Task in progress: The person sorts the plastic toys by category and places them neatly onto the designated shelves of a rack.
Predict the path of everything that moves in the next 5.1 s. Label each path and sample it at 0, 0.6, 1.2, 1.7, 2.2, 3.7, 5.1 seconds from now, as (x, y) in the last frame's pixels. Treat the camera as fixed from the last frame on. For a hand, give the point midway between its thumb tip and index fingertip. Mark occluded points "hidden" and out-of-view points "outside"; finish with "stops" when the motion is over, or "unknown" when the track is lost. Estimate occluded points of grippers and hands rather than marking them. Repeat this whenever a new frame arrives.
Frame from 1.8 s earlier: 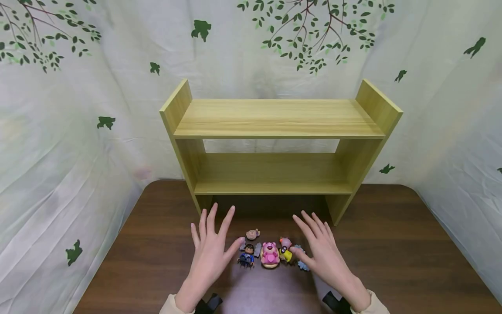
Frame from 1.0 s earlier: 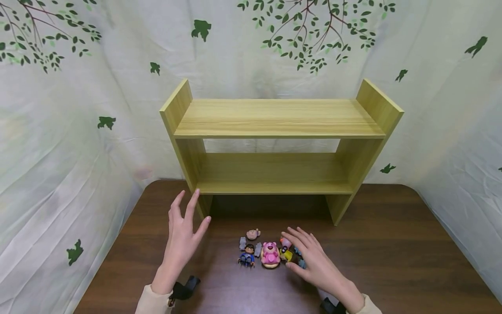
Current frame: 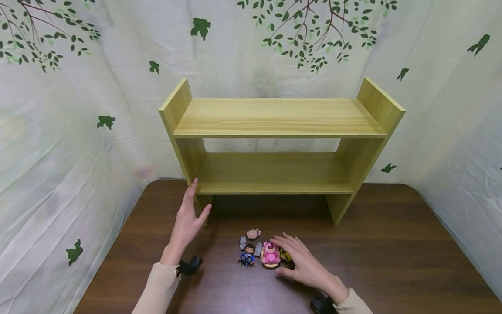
pink bear figurine: (270, 255) (270, 254) (270, 256) (272, 248) (271, 240) (253, 209) (233, 185)
right hand: (265, 254) (265, 252) (265, 252) (266, 245) (265, 237) (247, 206) (227, 183)

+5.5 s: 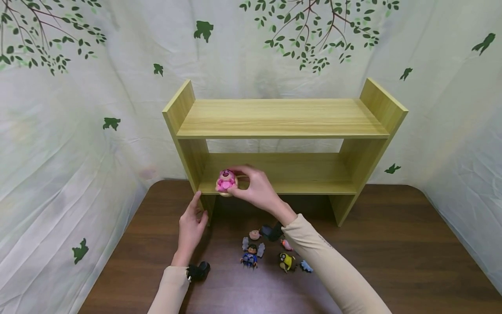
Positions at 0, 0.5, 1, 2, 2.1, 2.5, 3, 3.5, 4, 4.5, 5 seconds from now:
pink bear figurine: (227, 182) (221, 180) (217, 176) stops
right hand: (221, 180) (215, 176) (212, 173) (212, 170) (212, 171) (217, 170) (236, 177) (251, 187) (263, 200) (270, 212) (275, 224)

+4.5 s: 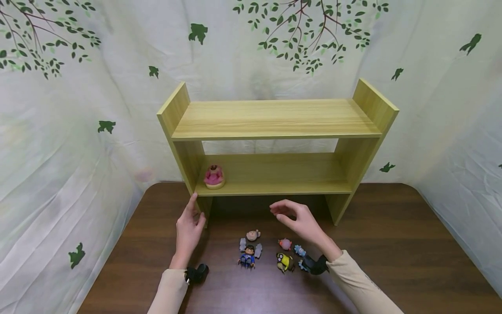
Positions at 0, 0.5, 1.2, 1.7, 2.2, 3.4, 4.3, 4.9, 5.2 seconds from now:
small round pink toy: (285, 244) (285, 244) (285, 244) (284, 243) (283, 243) (278, 229) (275, 228) (268, 220) (264, 215)
right hand: (266, 212) (271, 224) (276, 234) (275, 239) (273, 242) (269, 229) (264, 229) (259, 222) (255, 216)

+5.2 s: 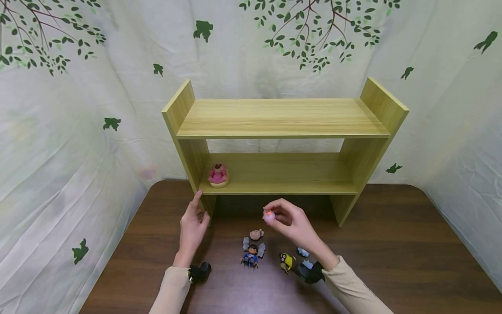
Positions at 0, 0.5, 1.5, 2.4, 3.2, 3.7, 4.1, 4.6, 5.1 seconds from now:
small round pink toy: (269, 216) (264, 208) (261, 190) (254, 178) (249, 177) stops
right hand: (259, 216) (254, 207) (251, 190) (243, 177) (238, 175) (237, 177) (237, 176) (240, 177) (253, 179)

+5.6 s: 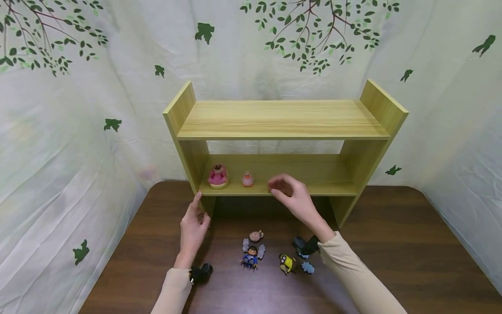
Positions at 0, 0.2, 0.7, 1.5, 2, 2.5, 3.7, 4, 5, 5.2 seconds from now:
yellow minion figurine: (287, 263) (287, 263) (287, 263) (287, 263) (287, 263) (287, 263) (284, 263) (283, 255) (283, 233) (282, 231)
right hand: (262, 187) (265, 190) (272, 199) (274, 220) (274, 236) (276, 250) (277, 262) (275, 254) (274, 233) (274, 230)

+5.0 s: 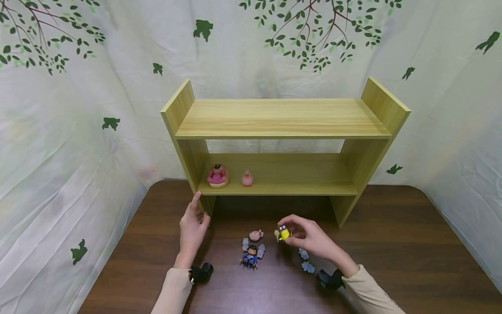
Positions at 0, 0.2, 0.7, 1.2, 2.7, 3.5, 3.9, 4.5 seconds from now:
yellow minion figurine: (282, 233) (281, 231) (282, 220) (281, 210) (278, 191) (277, 180) (275, 177) (273, 176)
right hand: (274, 233) (274, 230) (274, 219) (274, 210) (272, 189) (271, 177) (269, 173) (266, 174)

